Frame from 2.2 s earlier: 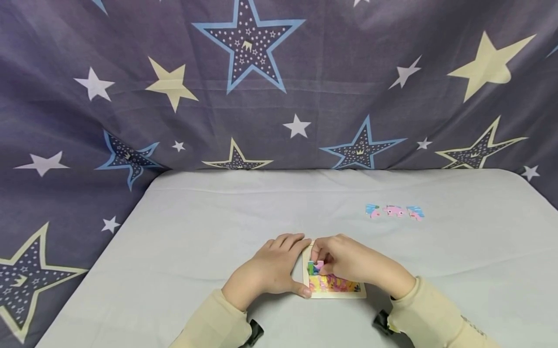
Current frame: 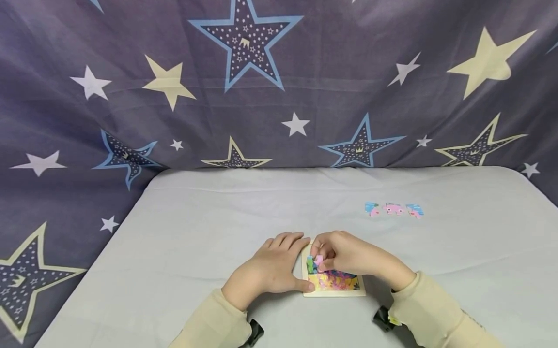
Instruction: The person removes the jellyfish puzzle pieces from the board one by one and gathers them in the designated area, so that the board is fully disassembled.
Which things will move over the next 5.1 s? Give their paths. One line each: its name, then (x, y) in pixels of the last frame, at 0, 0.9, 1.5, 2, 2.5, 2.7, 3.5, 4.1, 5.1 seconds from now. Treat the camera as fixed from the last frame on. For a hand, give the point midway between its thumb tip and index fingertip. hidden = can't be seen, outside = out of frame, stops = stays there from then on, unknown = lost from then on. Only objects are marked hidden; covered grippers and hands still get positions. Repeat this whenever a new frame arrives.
green and pink puzzle piece: (315, 263) (347, 234) (367, 224) (373, 222) (373, 223) (373, 223) hidden hidden (374, 223)
right hand: (311, 262) (343, 234) (360, 225) (367, 221) (368, 222) (368, 222) (350, 225) (332, 242) (323, 262)

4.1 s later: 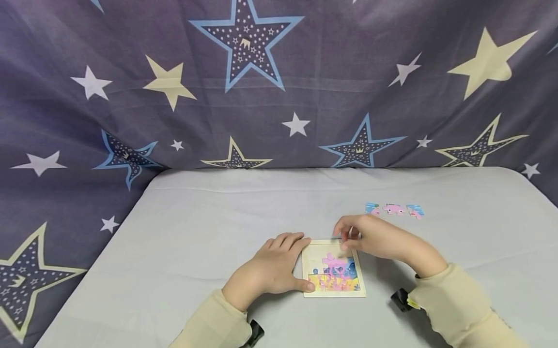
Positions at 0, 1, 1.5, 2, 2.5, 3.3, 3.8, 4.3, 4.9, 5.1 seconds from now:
pink jellyfish puzzle piece: (332, 265) (331, 265) (332, 264) (332, 263) (333, 263) (338, 259) (353, 250) (375, 237) (390, 224) (398, 220)
right hand: (332, 243) (323, 262) (325, 261) (326, 260) (326, 260) (330, 254) (344, 245) (366, 233) (381, 219) (388, 215)

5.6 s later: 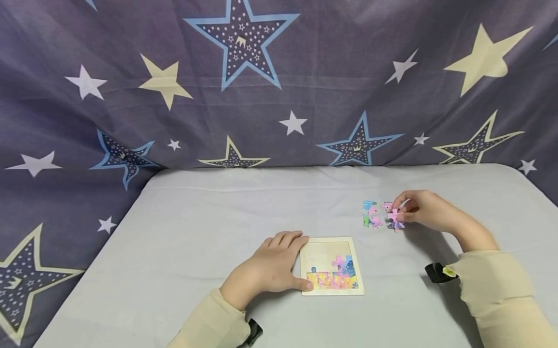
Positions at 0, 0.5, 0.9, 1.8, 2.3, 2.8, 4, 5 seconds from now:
right hand: (387, 214) (385, 216) (385, 214) (354, 221) (342, 241) (336, 255) (337, 263) (338, 261)

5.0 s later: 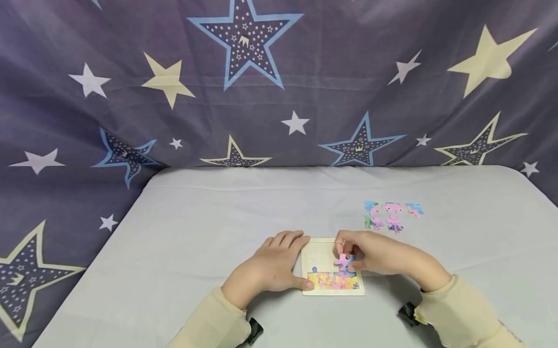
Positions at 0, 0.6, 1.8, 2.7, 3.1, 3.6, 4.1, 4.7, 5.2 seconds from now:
blue and pink puzzle piece: (346, 262) (350, 256) (401, 227) (418, 220) stops
right hand: (339, 261) (343, 254) (393, 224) (412, 217) (409, 219) (408, 216) (387, 215) (345, 233) (320, 257)

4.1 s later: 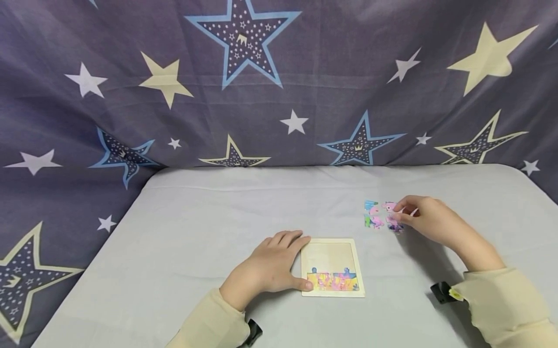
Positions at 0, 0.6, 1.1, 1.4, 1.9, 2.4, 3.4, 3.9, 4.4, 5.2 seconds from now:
yellow corner puzzle piece with blue tab: (314, 279) (314, 279) (314, 279) (314, 279) (314, 280) (315, 280) (316, 280) (317, 279) (318, 278) (327, 267)
right hand: (387, 215) (345, 233) (320, 257) (314, 270) (314, 277) (313, 276) (313, 273) (314, 272) (315, 270) (325, 255)

